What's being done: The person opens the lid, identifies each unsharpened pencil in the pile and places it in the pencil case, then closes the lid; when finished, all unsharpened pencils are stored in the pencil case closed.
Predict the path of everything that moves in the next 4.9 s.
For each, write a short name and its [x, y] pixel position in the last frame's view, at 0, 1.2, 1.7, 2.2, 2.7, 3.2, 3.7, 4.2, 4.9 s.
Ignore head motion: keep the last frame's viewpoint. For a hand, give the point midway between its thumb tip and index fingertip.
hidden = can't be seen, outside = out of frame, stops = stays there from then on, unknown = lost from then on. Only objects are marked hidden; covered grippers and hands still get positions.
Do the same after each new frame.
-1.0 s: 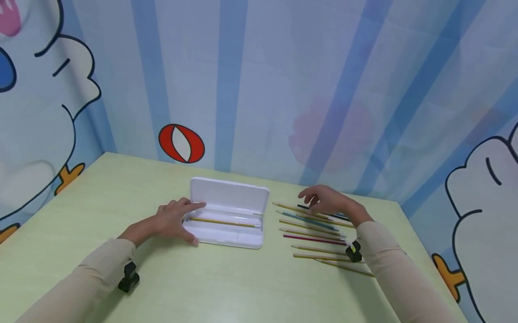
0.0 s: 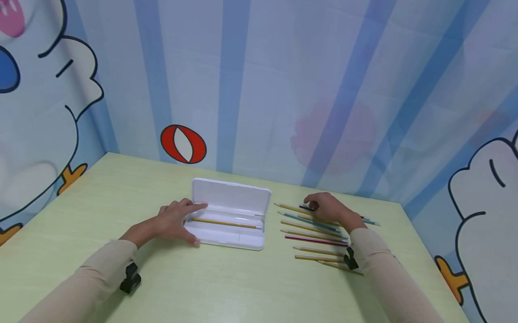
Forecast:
black pencil: [327, 214] [328, 213] [328, 214] [327, 213] [327, 215] [324, 221] [321, 225] [306, 225] [265, 216]
right hand: [304, 203] [302, 206] [302, 207] [302, 201] [300, 197] [295, 200] [293, 208] [278, 211] [244, 208]

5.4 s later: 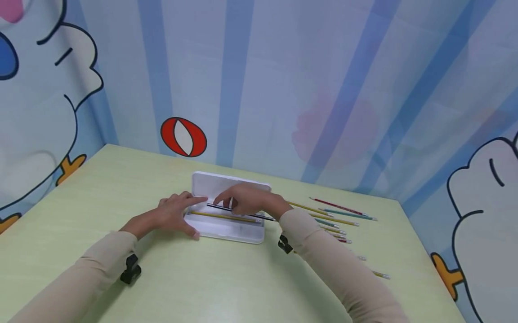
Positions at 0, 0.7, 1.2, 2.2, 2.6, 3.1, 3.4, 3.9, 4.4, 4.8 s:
black pencil: [243, 213] [228, 217] stops
right hand: [226, 205] [213, 210] [211, 210] [214, 207] [227, 209] [261, 208] [278, 206] [298, 207] [307, 209] [309, 209]

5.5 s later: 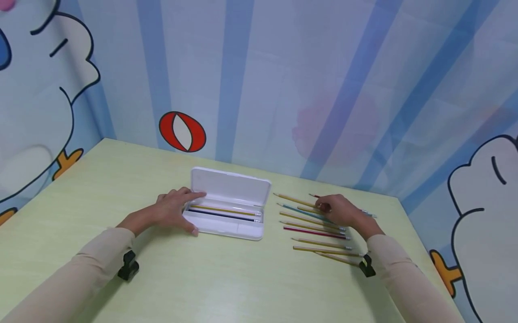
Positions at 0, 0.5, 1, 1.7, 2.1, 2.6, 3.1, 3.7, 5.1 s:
yellow pencil: [328, 214] [328, 214] [328, 214] [328, 214] [328, 214] [329, 215] [330, 215] [323, 213] [275, 215]
right hand: [313, 205] [317, 207] [318, 211] [320, 211] [318, 211] [318, 209] [315, 204] [308, 199] [263, 207]

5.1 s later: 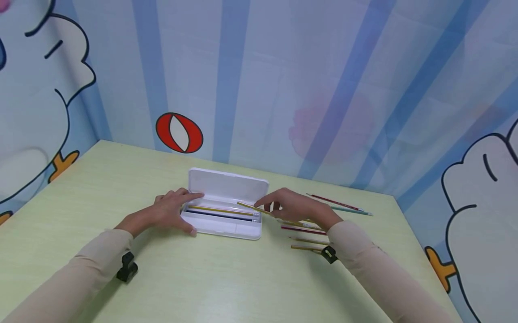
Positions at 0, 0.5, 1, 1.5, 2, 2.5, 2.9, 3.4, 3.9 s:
yellow pencil: [273, 214] [247, 212] [229, 211] [224, 212] stops
right hand: [261, 207] [236, 205] [221, 205] [216, 206] [216, 207] [219, 205] [230, 200] [261, 197] [285, 202]

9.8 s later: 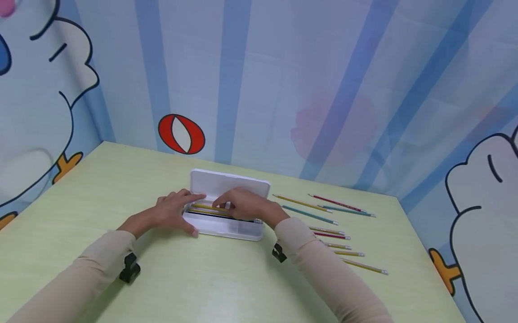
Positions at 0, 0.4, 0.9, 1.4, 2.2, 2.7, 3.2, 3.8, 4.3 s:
right hand: [222, 206] [220, 206] [218, 206] [220, 205] [248, 206] [273, 210] [292, 219] [301, 224] [301, 226]

